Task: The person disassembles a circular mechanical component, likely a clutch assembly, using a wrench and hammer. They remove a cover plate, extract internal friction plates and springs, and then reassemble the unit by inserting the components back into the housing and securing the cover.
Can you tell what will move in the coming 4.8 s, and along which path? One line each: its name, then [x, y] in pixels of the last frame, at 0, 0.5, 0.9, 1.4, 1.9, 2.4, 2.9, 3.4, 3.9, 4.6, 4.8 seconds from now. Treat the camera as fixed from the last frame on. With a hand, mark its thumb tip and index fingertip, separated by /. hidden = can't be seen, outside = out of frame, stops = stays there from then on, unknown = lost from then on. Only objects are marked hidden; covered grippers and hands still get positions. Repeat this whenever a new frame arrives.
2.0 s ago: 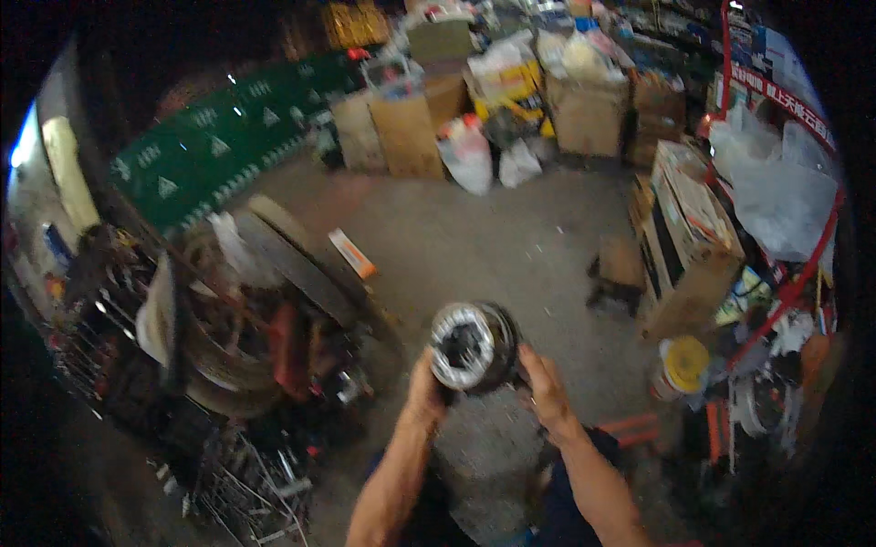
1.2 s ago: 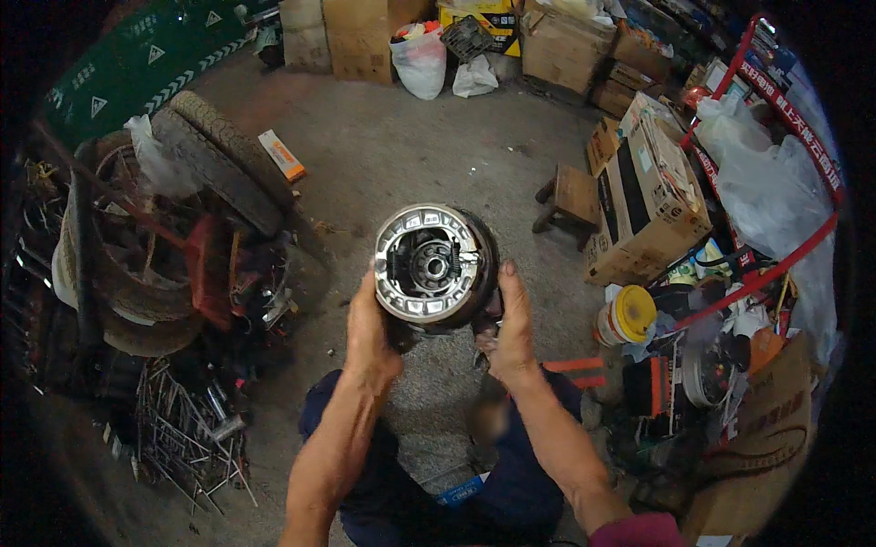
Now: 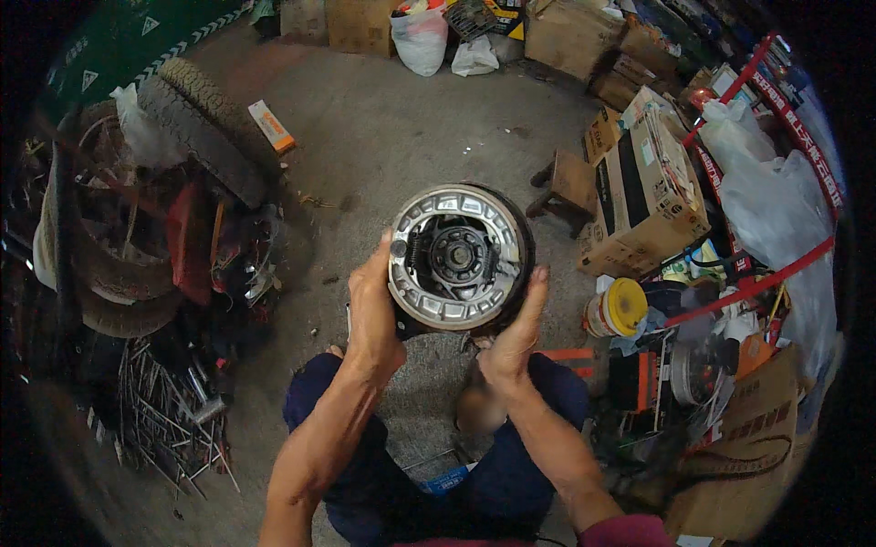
round metal brake backing plate with lever arm: [460, 258] [450, 256] [434, 269] [428, 271] [438, 272] [444, 261] [445, 263] [447, 258] [432, 285] [438, 277] [448, 264]
pair of curved brake shoes with springs: [454, 257] [445, 249] [432, 261] [427, 267] [435, 268] [438, 256] [444, 260] [439, 245] [432, 251] [437, 246] [431, 240]
left hand: [379, 230]/[417, 238] [379, 233]/[416, 245] [362, 239]/[402, 249] [374, 256]/[396, 264] [383, 277]/[400, 275] [366, 255]/[398, 259] [369, 249]/[396, 244] [376, 241]/[407, 243] [378, 253]/[392, 267] [379, 248]/[404, 264] [373, 234]/[411, 246]
right hand: [544, 262]/[491, 265] [540, 256]/[492, 281] [518, 261]/[476, 294] [510, 267]/[472, 296] [517, 274]/[477, 290] [524, 261]/[485, 292] [532, 259]/[493, 281] [526, 259]/[488, 273] [491, 270]/[466, 292] [502, 263]/[473, 292] [504, 262]/[486, 302]

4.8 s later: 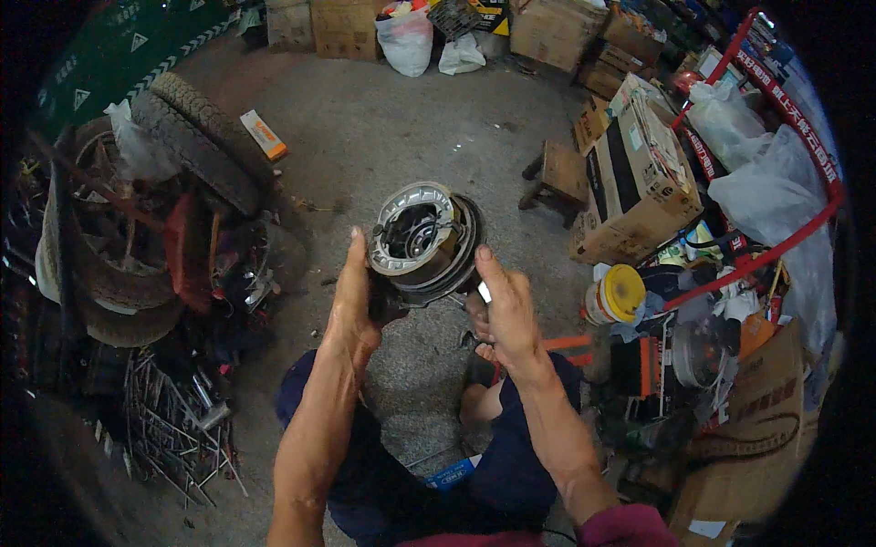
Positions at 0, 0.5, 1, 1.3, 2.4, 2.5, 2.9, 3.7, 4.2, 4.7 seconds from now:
round metal brake backing plate with lever arm: [433, 254] [430, 255] [444, 257] [445, 249] [437, 255] [434, 259] [430, 265] [425, 263] [414, 263] [432, 264]
pair of curved brake shoes with springs: [415, 232] [401, 242] [445, 227] [439, 218] [388, 268] [384, 270] [383, 269] [387, 261] [381, 261] [439, 225]
left hand: [360, 230]/[398, 241] [368, 231]/[400, 240] [401, 245]/[412, 259] [414, 257]/[393, 255] [333, 239]/[370, 230] [330, 238]/[368, 231] [342, 250]/[379, 243] [337, 248]/[373, 241] [343, 258]/[381, 252] [393, 270]/[407, 243]
right hand: [485, 249]/[471, 289] [468, 271]/[463, 305] [476, 276]/[481, 288] [474, 275]/[475, 287] [504, 267]/[475, 302] [512, 257]/[469, 300] [495, 270]/[475, 312] [481, 271]/[453, 303] [476, 254]/[459, 302] [495, 262]/[483, 282]

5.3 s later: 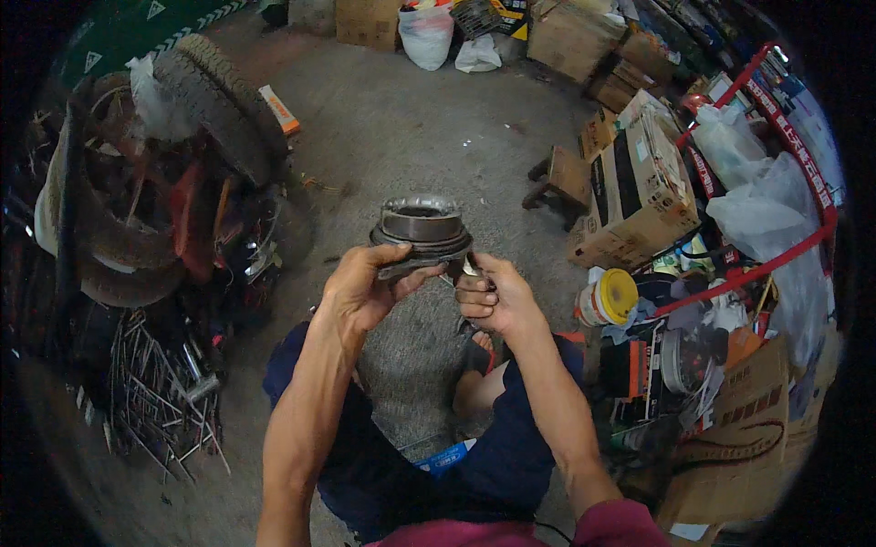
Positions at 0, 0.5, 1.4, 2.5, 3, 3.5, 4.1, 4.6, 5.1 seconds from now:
round metal brake backing plate with lever arm: [422, 246] [417, 225] [415, 247] [422, 250] [426, 252] [430, 268] [408, 272] [354, 216] [382, 207]
pair of curved brake shoes with springs: [422, 217] [424, 197] [429, 224] [442, 213] [449, 215] [471, 238] [458, 207] [435, 320] [432, 355]
left hand: [409, 246]/[416, 237] [406, 247]/[401, 217] [441, 272]/[431, 250] [419, 270]/[405, 244] [420, 277]/[414, 251] [413, 288]/[403, 261] [393, 284]/[379, 264] [329, 249]/[329, 224] [358, 240]/[355, 221]
right hand: [473, 251]/[463, 262] [488, 225]/[476, 241] [441, 207]/[450, 233] [446, 200]/[458, 185] [430, 223]/[440, 203] [445, 209]/[455, 218] [450, 227]/[452, 207] [431, 326]/[442, 322] [430, 369]/[445, 360]

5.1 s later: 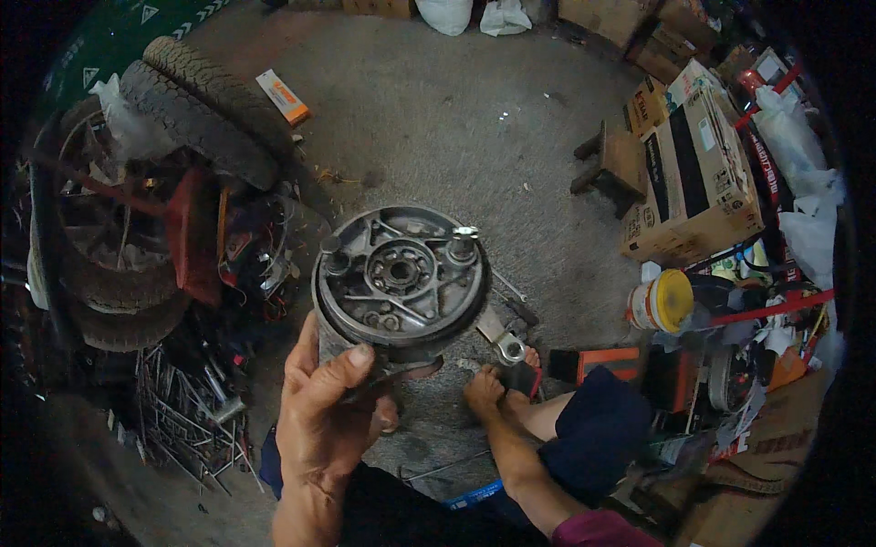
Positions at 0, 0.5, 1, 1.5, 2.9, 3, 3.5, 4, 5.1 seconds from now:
round metal brake backing plate with lever arm: [400, 276] [473, 263] [548, 263] [480, 285] [489, 258] [484, 259] [472, 264] [471, 267] [474, 282]
pair of curved brake shoes with springs: [471, 368] [480, 387] stops
left hand: [365, 352]/[361, 292] [433, 362]/[407, 280] [512, 360]/[506, 279] [416, 263]/[507, 277] [430, 261]/[420, 287] [426, 262]/[419, 285] [419, 269]/[418, 284] [412, 269]/[419, 284] [441, 291]/[485, 295]
right hand: [468, 382]/[485, 370] [470, 306]/[478, 306] [616, 253]/[588, 281] [552, 385]/[544, 272] [542, 334]/[536, 334] [538, 334]/[533, 334] [521, 349]/[512, 349] [519, 358]/[511, 347] [500, 400]/[498, 338]

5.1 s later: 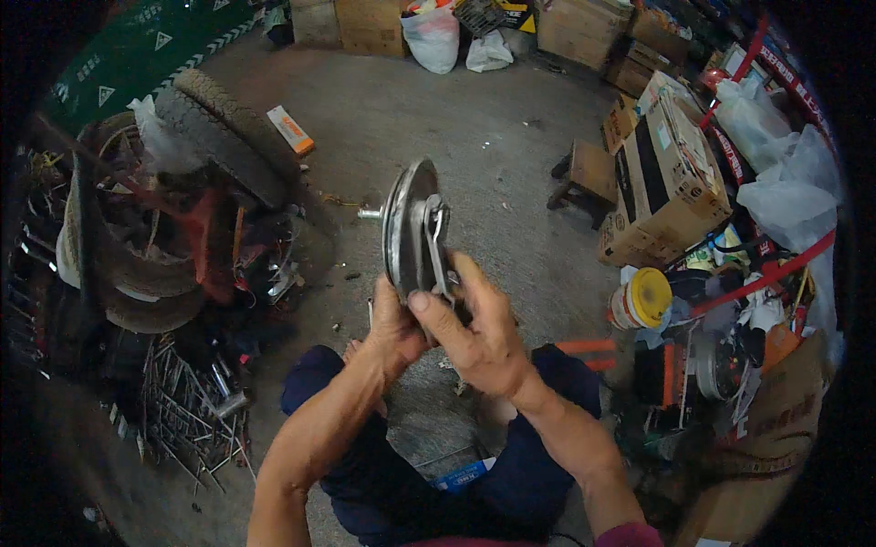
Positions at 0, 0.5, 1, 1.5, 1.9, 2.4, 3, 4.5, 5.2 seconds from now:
round metal brake backing plate with lever arm: [413, 232] [424, 246] [414, 232] [407, 242] [403, 248] [403, 244] [378, 211] [391, 240] [391, 243]
left hand: [398, 248]/[433, 256] [410, 263]/[451, 272] [386, 239]/[424, 258] [403, 255]/[442, 269] [425, 279]/[465, 297] [423, 275]/[455, 295] [346, 221]/[366, 226] [388, 256]/[418, 271] [371, 247]/[406, 274]
right hand: [420, 293]/[427, 265] [410, 331]/[431, 272] [459, 315]/[443, 276] [405, 354]/[419, 292] [365, 366]/[395, 325] [382, 355]/[402, 306] [522, 256]/[467, 289] [431, 325]/[428, 326] [469, 300]/[452, 328]

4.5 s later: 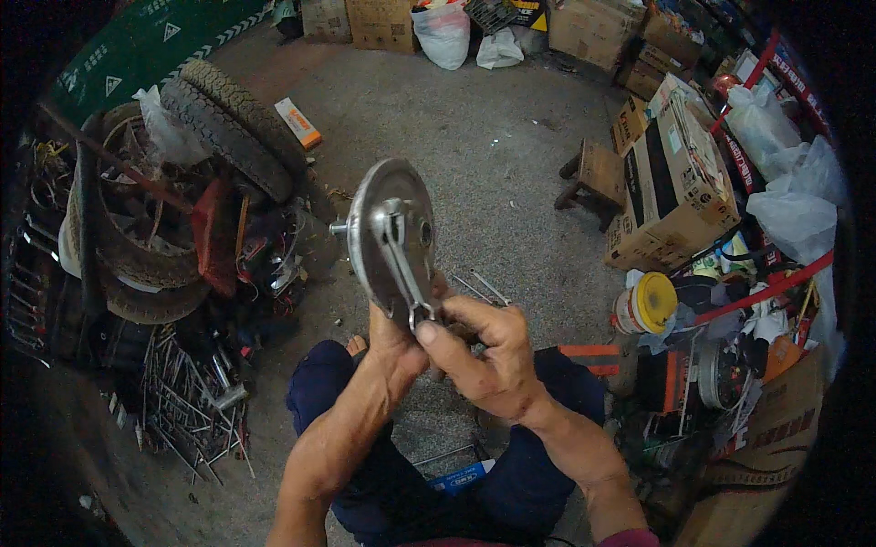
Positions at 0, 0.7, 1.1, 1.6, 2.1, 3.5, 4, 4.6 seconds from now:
round metal brake backing plate with lever arm: [391, 241] [392, 244] [390, 240] [370, 240] [334, 231] [386, 245] [417, 229] [431, 288]
left hand: [388, 255]/[419, 272] [371, 246]/[407, 275] [405, 271]/[440, 282] [397, 266]/[432, 277] [379, 266]/[409, 282] [345, 244]/[370, 255] [377, 225]/[377, 241] [418, 283]/[406, 302]
right hand: [430, 330]/[427, 330] [470, 306]/[451, 333] [406, 327]/[425, 319] [402, 319]/[411, 307] [293, 319]/[334, 334] [469, 360]/[477, 381] [500, 327]/[502, 349] [460, 317]/[467, 330]

